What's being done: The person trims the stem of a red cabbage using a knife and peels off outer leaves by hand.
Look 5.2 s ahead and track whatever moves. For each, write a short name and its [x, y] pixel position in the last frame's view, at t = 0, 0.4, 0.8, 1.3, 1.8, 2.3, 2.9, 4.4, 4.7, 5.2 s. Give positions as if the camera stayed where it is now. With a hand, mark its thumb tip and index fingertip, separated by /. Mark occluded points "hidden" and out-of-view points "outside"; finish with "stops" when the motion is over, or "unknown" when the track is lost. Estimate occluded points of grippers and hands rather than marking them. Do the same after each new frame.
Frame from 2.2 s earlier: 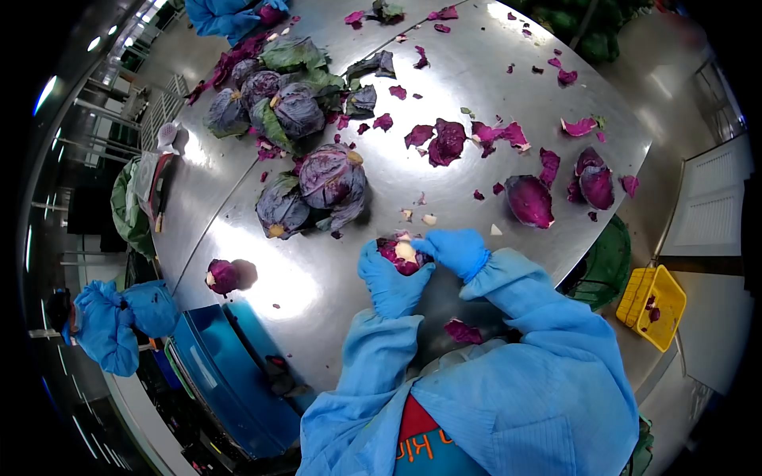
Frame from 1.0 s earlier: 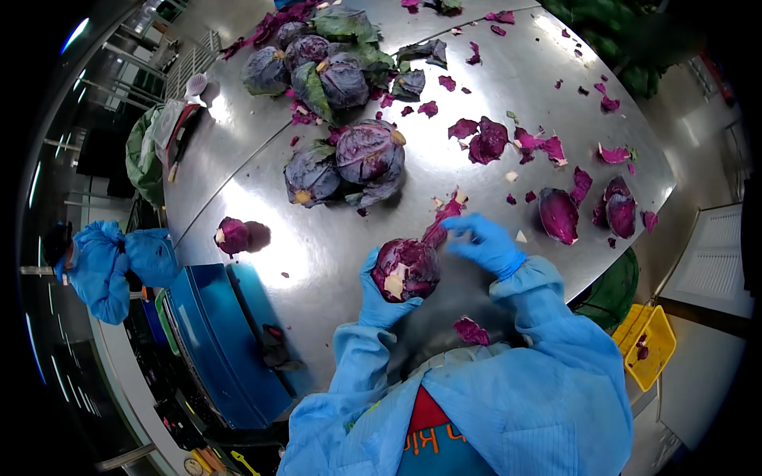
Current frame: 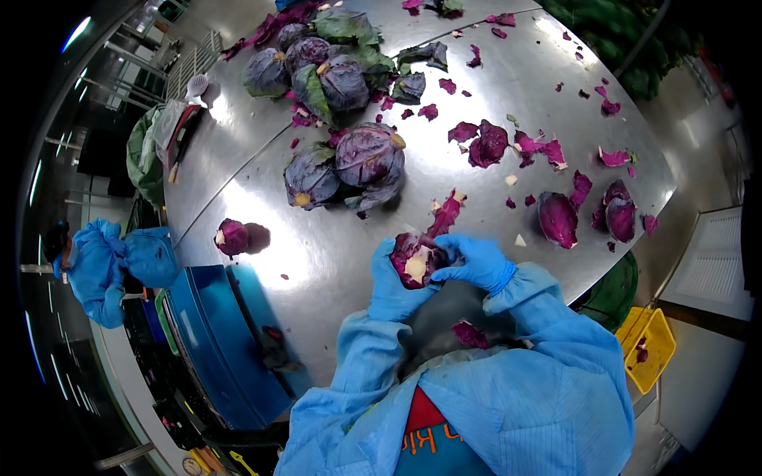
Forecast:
trimmed red cabbage head: [417, 261] [417, 265] [439, 272] [451, 271] [429, 269] [440, 260] [437, 257] [454, 323] [436, 300] [451, 290]
small paring knife: [429, 242] [473, 208] [445, 247] [446, 237] [455, 237] [464, 236] [442, 249] [464, 268] [445, 291] [469, 276]
curled dark cabbage leaf: [438, 255] [461, 238] [548, 221] stops
left hand: [436, 286]/[392, 244] [431, 299]/[390, 246] [456, 284]/[422, 241] [466, 290]/[436, 245] [442, 298]/[405, 249] [456, 282]/[426, 242] [447, 264]/[412, 241] [443, 341]/[434, 282] [455, 318]/[416, 262] [458, 308]/[438, 269]
right hand: [438, 263]/[440, 243] [477, 229]/[479, 216] [436, 258]/[444, 240] [456, 254]/[460, 246] [488, 243]/[490, 224] [450, 266]/[456, 254] [439, 288]/[442, 282] [457, 284]/[454, 273] [439, 302]/[432, 280] [460, 301]/[453, 275]

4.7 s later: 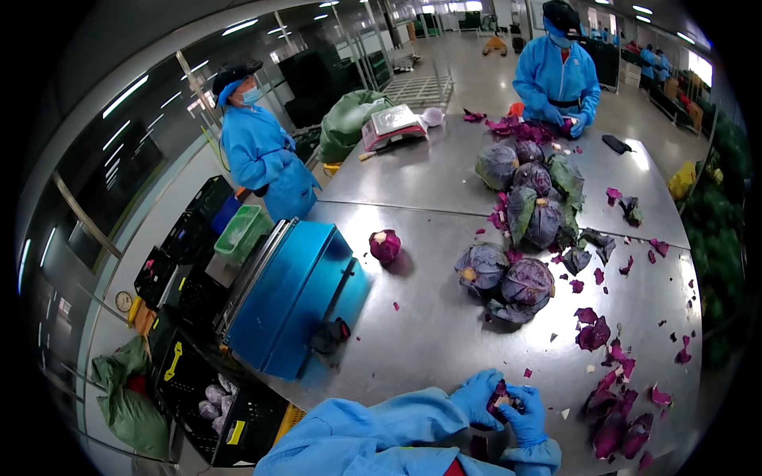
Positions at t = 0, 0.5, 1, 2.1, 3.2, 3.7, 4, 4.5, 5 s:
trimmed red cabbage head: [497, 405] [511, 405] [514, 407] [514, 405] [508, 396] [510, 411] [506, 406] [518, 404] [517, 403]
small paring knife: [512, 401] [531, 403] [526, 392] hidden hidden [582, 404] [589, 432] [517, 408] [520, 400]
narrow purple leaf strip: [608, 380] [608, 380] [608, 380] [608, 380] [610, 399] hidden hidden hidden hidden
curled dark cabbage leaf: [601, 405] [601, 405] [601, 405] [601, 405] [622, 415] hidden hidden hidden hidden
oval purple cabbage leaf: [610, 434] [610, 434] [610, 434] [610, 434] [608, 457] hidden hidden hidden hidden
round purple cabbage leaf: hidden hidden hidden [513, 385] [570, 408] [585, 402] [596, 442] [599, 452] [599, 452]
left hand: [494, 426]/[502, 373] [501, 421]/[512, 388] [501, 427]/[523, 389] [508, 431]/[519, 380] [502, 418]/[508, 372] [499, 431]/[516, 388] [498, 430]/[506, 383] [511, 423]/[521, 383] [512, 424]/[519, 380]
right hand: [503, 405]/[511, 389] [514, 414]/[523, 396] [516, 409]/[521, 396] [531, 394]/[523, 407] [596, 434]/[608, 415] [563, 407]/[579, 394] [583, 425]/[592, 420] [518, 417]/[514, 428] [521, 409]/[518, 422]

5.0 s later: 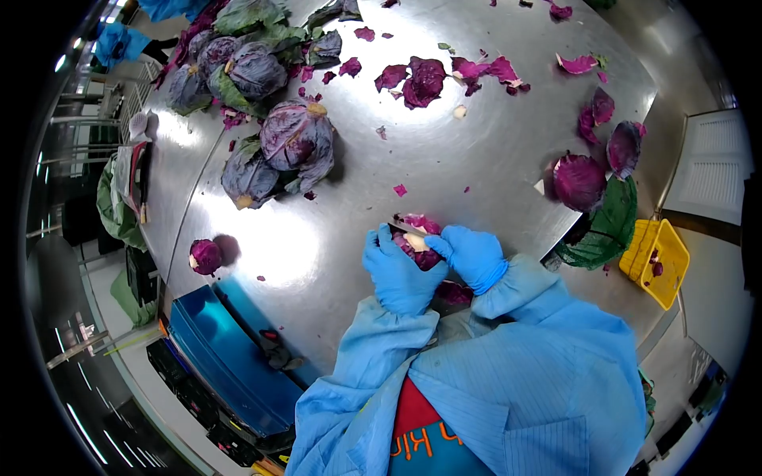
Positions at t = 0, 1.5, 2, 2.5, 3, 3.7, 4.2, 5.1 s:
trimmed red cabbage head: [416, 244] [416, 237] [429, 244] [417, 245] [403, 275] [398, 275] [372, 266] [394, 249]
small paring knife: [417, 233] [429, 224] [427, 213] [421, 207] [418, 216] [414, 227] [499, 162] [434, 259]
magenta cabbage leaf: hidden hidden hidden [418, 223] [446, 187] [483, 147] stops
magenta cabbage leaf: hidden hidden hidden hidden hidden [417, 256] [487, 183] [488, 185]
left hand: [440, 262]/[385, 227] [442, 261]/[384, 222] [455, 261]/[412, 218] [443, 268]/[388, 226] [424, 308]/[379, 268] [427, 305]/[370, 273] [399, 294]/[335, 261] [421, 274]/[363, 234]
right hand: [427, 244]/[447, 249] [433, 233]/[444, 238] [448, 226]/[446, 214] [433, 235]/[421, 209] [488, 189]/[490, 177] [413, 251]/[408, 243] [506, 182]/[509, 165] [449, 276]/[447, 259]

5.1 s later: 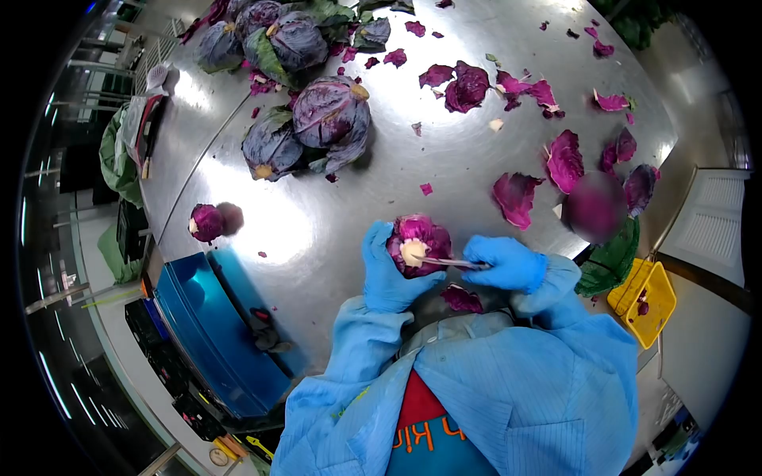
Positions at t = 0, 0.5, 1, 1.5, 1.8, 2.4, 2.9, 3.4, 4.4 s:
trimmed red cabbage head: [418, 246] [417, 245] [398, 233] [410, 244] [411, 230] [418, 226] [418, 220] [421, 221] [393, 245]
small paring knife: [456, 263] [490, 221] [476, 253] [452, 213] [446, 217] [432, 226] [418, 211] [428, 206] [535, 177]
dark purple leaf piece: hidden hidden [459, 260] [540, 171] [540, 171] [540, 171] [540, 171] [540, 171] hidden
left hand: [440, 275]/[389, 226] [433, 280]/[392, 218] [402, 239]/[365, 210] [410, 270]/[373, 226] [433, 259]/[381, 211] [438, 252]/[390, 203] [443, 244]/[398, 202] [438, 238]/[401, 207] [415, 274]/[360, 228]
right hand: [468, 282]/[469, 264] [459, 242]/[465, 214] [462, 259]/[463, 245] [439, 228]/[438, 224] [454, 233]/[457, 241] [441, 234]/[450, 242] [433, 222]/[451, 231] [436, 221]/[449, 225] [531, 191]/[536, 172]

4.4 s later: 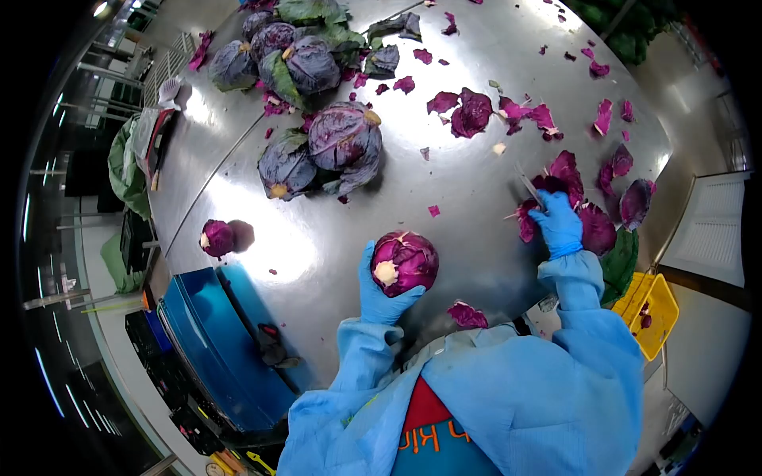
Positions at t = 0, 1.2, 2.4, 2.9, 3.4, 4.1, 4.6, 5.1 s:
trimmed red cabbage head: [404, 263] [420, 267] [393, 289] [357, 304] [391, 280] [452, 258] [461, 241] [468, 236]
small paring knife: [536, 198] hidden [404, 260] [512, 194] [456, 197] [623, 254] [470, 250] [475, 243]
small purple leaf scrap: [468, 315] [468, 315] [468, 315] [468, 315] [435, 207] hidden hidden hidden
crumpled purple cabbage leaf: hidden [504, 158] [557, 158] stops
magenta cabbage leaf: hidden hidden [407, 284] [482, 209] [488, 202] hidden hidden hidden
left hand: [425, 290]/[373, 247] [429, 301]/[405, 241] [394, 302]/[366, 282] [325, 323]/[355, 287] [393, 293]/[373, 260] [467, 287]/[428, 228] [482, 264]/[439, 215] [486, 256]/[441, 208]
right hand: [532, 210]/[537, 192] [460, 236]/[462, 196] [403, 286]/[403, 246] [505, 229]/[519, 198] [444, 195]/[442, 176] [603, 249]/[620, 237] [481, 265]/[493, 269] [484, 259]/[498, 268]

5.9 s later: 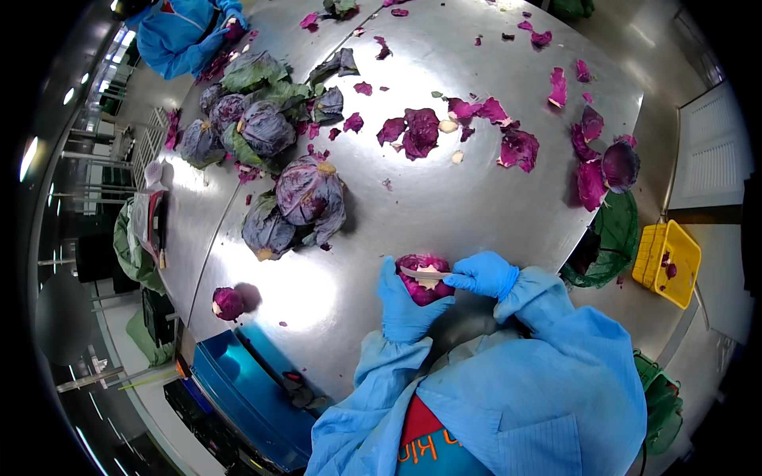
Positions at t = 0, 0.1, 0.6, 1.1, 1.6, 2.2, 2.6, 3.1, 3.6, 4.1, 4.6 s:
trimmed red cabbage head: [423, 280] [424, 278] [422, 269] [426, 275] [426, 276] [402, 295] [403, 292] [396, 296] [397, 300] [410, 298] [411, 298]
small paring knife: [432, 275] [433, 275] [419, 256] [431, 259] [408, 235] [462, 262] [423, 288] [426, 278] [427, 271] [427, 264] [415, 247]
ragged magenta leaf piece: hidden hidden hidden hidden [409, 258] [498, 208] stops
left hand: [450, 302]/[388, 262] [449, 302]/[390, 261] [446, 285]/[405, 251] [451, 293]/[393, 251] [445, 302]/[399, 257] [426, 316]/[369, 279] [427, 313]/[372, 276] [416, 319]/[365, 277] [417, 330]/[371, 279] [426, 332]/[388, 275] [426, 330]/[388, 277]
right hand: [445, 282]/[459, 281] [446, 281]/[457, 279] [428, 262]/[449, 271] [433, 263]/[446, 265] [422, 254]/[425, 244] [445, 275]/[452, 259] [432, 289]/[434, 278] [425, 305]/[431, 276] [456, 249]/[460, 240] [417, 276]/[416, 265] [418, 268]/[423, 263]

